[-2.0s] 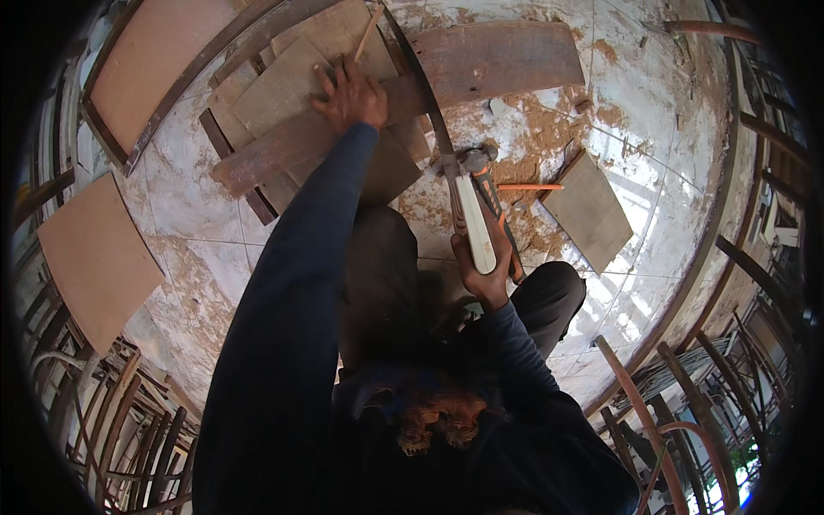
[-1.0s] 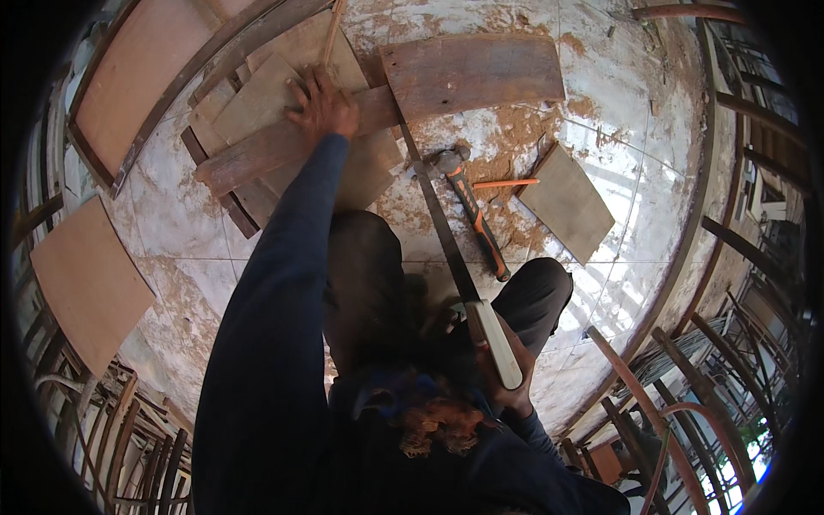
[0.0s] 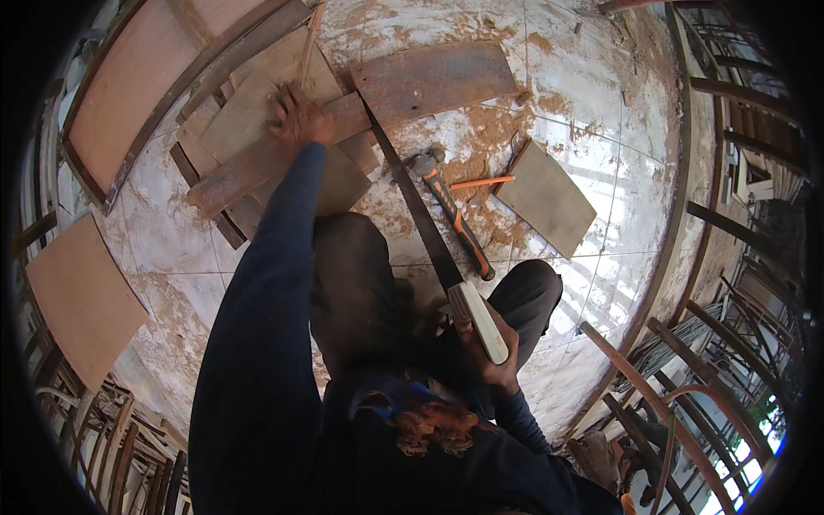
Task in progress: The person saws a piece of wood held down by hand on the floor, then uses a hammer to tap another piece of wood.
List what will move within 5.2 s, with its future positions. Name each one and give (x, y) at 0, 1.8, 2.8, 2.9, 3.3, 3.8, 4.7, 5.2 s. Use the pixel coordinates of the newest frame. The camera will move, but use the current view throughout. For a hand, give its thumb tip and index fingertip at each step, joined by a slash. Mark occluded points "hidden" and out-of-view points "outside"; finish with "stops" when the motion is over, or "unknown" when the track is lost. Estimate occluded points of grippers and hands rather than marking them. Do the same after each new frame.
hand saw with white handle: (431, 238) (640, 215) (656, 259) (652, 251) (649, 252) (646, 247) stops
narrow reddish wooden slat: (264, 158) hidden (385, 266) (323, 261) (321, 232) (209, 258) (226, 271) (226, 271)
thin orange-brown wooden batten: hidden hidden hidden hidden hidden hidden (243, 206) (266, 193)
right hand: (464, 326)/(472, 286) (665, 235)/(671, 228) (672, 257)/(680, 251) (673, 264)/(680, 259) (678, 271)/(683, 261) (682, 269)/(685, 261) (686, 266)/(690, 259) (684, 257)/(688, 250)

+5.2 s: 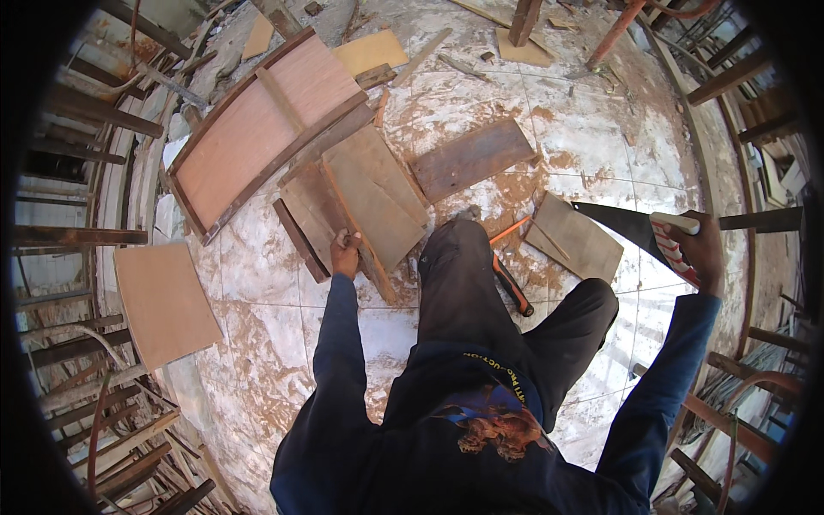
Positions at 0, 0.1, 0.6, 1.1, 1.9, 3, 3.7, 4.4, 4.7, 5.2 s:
hand saw with white handle: (640, 230) (636, 229) (646, 186) (681, 155) (660, 243) (630, 240) (677, 241) (674, 313) (621, 365) (604, 350)
wide brown wooden plank: (471, 158) (471, 158) (471, 155) (472, 149) (419, 171) (352, 213) (358, 206) (338, 194) (358, 213) (362, 208)
thin orange-brown wooden batten: (354, 229) (361, 226) (350, 203) stops
left hand: (357, 233)/(354, 227) (367, 228)/(359, 221) (443, 198)/(446, 172) (433, 191)/(440, 165) (408, 210)/(400, 202) (397, 248)/(355, 231) (390, 248)/(348, 231) (375, 242)/(350, 230) (383, 250)/(352, 234) (359, 249)/(329, 249)
right hand: (671, 226)/(678, 222) (670, 228)/(678, 224) (659, 236)/(669, 235) (664, 249)/(675, 248) (675, 244)/(683, 241) (674, 210)/(683, 209) (658, 213)/(675, 212) (657, 347)/(650, 343) (586, 394)/(579, 387) (576, 377)/(570, 372)

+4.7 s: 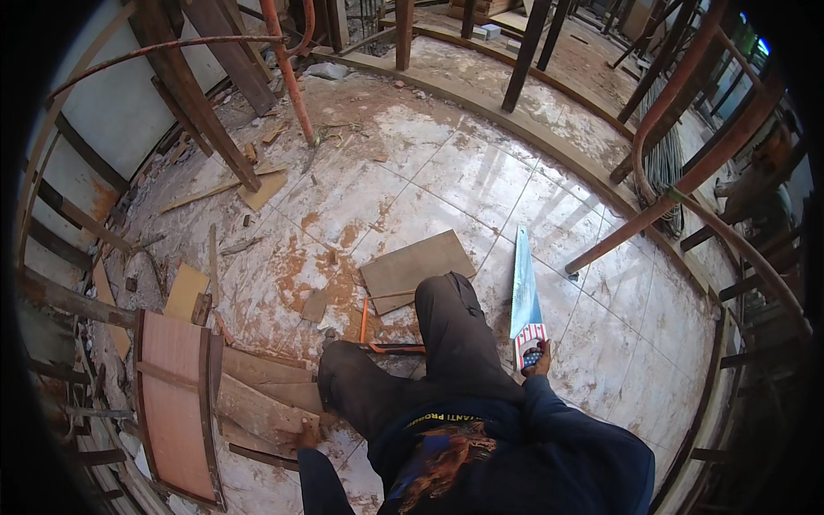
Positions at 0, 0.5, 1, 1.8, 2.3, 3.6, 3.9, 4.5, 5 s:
hand saw with white handle: (525, 306) (519, 303) (505, 292) stops
wide brown wooden plank: (264, 415) (266, 408) (257, 411) (308, 281) (314, 279) stops
narrow reddish wooden slat: (245, 397) (245, 397) (245, 397) (245, 397) (245, 397) (245, 397) (245, 397) (258, 428) (253, 461)
thin orange-brown wooden batten: (254, 413) (254, 413) (254, 413) (254, 413) (268, 422) (261, 415) (247, 459) (267, 474) (267, 474)
left hand: (313, 418)/(288, 426) (299, 432)/(286, 449) (268, 432)/(268, 433) (314, 307)/(301, 316) (311, 412)/(297, 445) (299, 441)/(290, 445) (286, 463)/(283, 468) (320, 425)/(289, 436) (303, 461)/(278, 472)
right hand: (551, 337)/(541, 340) (534, 336)/(528, 338) (509, 286)/(508, 287) (450, 312)/(470, 282) stops

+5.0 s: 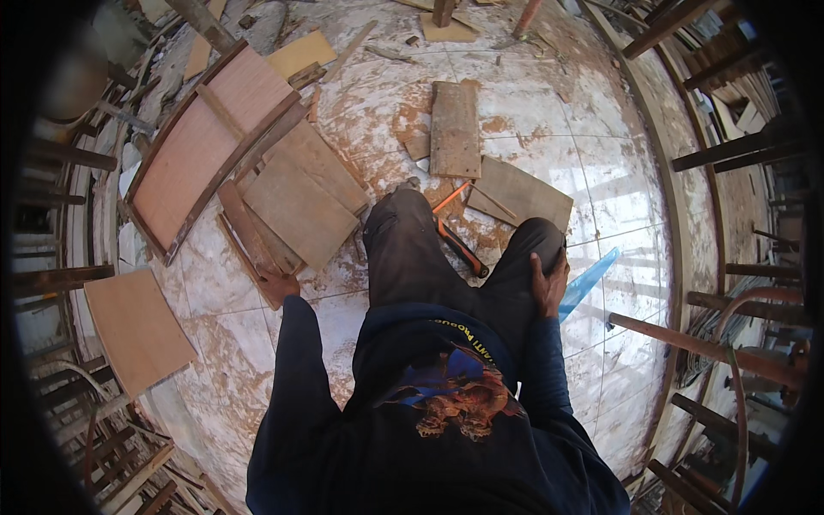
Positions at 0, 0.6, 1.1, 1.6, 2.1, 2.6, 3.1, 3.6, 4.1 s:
hammer with orange and black handle: (452, 239) (452, 239) (452, 239) (452, 239) (452, 239) (452, 239) (429, 212) (447, 244) (460, 239)
narrow reddish wooden slat: (251, 238) (253, 262) stops
left hand: (289, 271)/(258, 263) (342, 250)/(316, 221) (347, 258)/(325, 221) (347, 257)/(324, 220) (348, 255)/(326, 220) (339, 255)/(326, 221) (317, 259)/(308, 239) (348, 224)/(343, 209) (411, 231)/(411, 214)

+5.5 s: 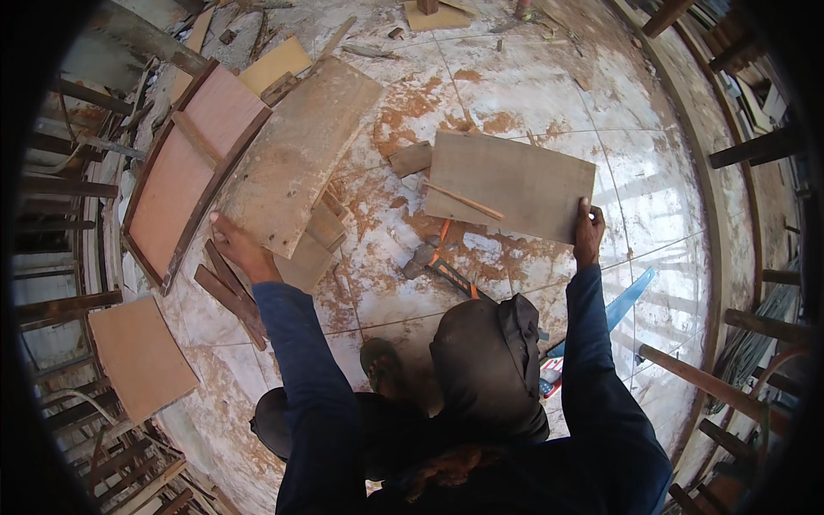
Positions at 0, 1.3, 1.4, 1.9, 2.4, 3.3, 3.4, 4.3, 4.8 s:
hammer with orange and black handle: (451, 276) (449, 276) (462, 281) (483, 262) (496, 212) (500, 177) (476, 190) (544, 251) (538, 252)
wide brown wooden plank: (299, 154) (393, 102) stops
grey-brown rectangular plywood panel: (510, 185) (428, 164) (437, 164) (441, 165) (443, 164) (432, 168) stops
orange carpenter pencil: (444, 232) (444, 232) (444, 232) (444, 232) (444, 232) (444, 232) (444, 232) (390, 306) (453, 281)
left hand: (213, 212)/(234, 216) (378, 197)/(353, 187) (385, 205)/(357, 195) (411, 220)/(383, 214) (407, 209)/(385, 185) (438, 226)/(436, 194) (439, 226)/(437, 193) (406, 290)/(390, 274) (454, 281)/(450, 287)
right hand: (585, 199)/(580, 209) (476, 296)/(478, 291) (480, 303)/(482, 299) (489, 298)/(501, 297) (495, 234)/(507, 222) (493, 205)/(506, 180) (487, 214)/(498, 193) (536, 270)/(548, 273) (470, 275)/(473, 270)

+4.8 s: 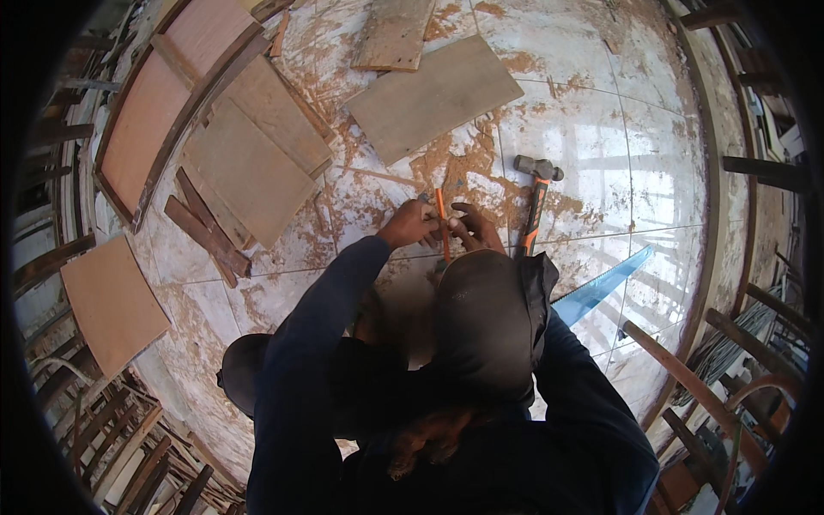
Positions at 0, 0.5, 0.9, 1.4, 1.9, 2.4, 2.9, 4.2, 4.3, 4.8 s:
grey-brown rectangular plywood panel: (434, 97) (437, 98) (450, 119) (457, 120) (413, 101) (431, 119) (350, 69) (321, 64) (348, 79) (375, 73)
orange carpenter pencil: (443, 223) (468, 254) (453, 247) stops
narrow grey-brown plywood strip: hidden hidden hidden (488, 141) (379, 234) stops
small plywood scrap: hidden hidden (399, 83) (399, 83) (399, 83) (399, 83) (399, 83) (410, 73) (432, 105) (420, 101)
left hand: (440, 222)/(435, 228) (383, 109)/(354, 88) (408, 152)/(397, 135) (441, 182)/(427, 161) (373, 162)/(362, 136) (388, 137)/(373, 114) (265, 90)/(267, 85) (261, 126)/(263, 122) (269, 130)/(270, 127) (304, 115)/(303, 108)
right hand: (460, 218)/(462, 212) (479, 228)/(488, 220) (462, 148)/(462, 152) (475, 152)/(489, 163) (429, 225)/(430, 232) (490, 220)/(501, 209) (425, 133)/(440, 108) (426, 94)/(437, 65) (447, 126)/(452, 96) (444, 100)/(432, 77)

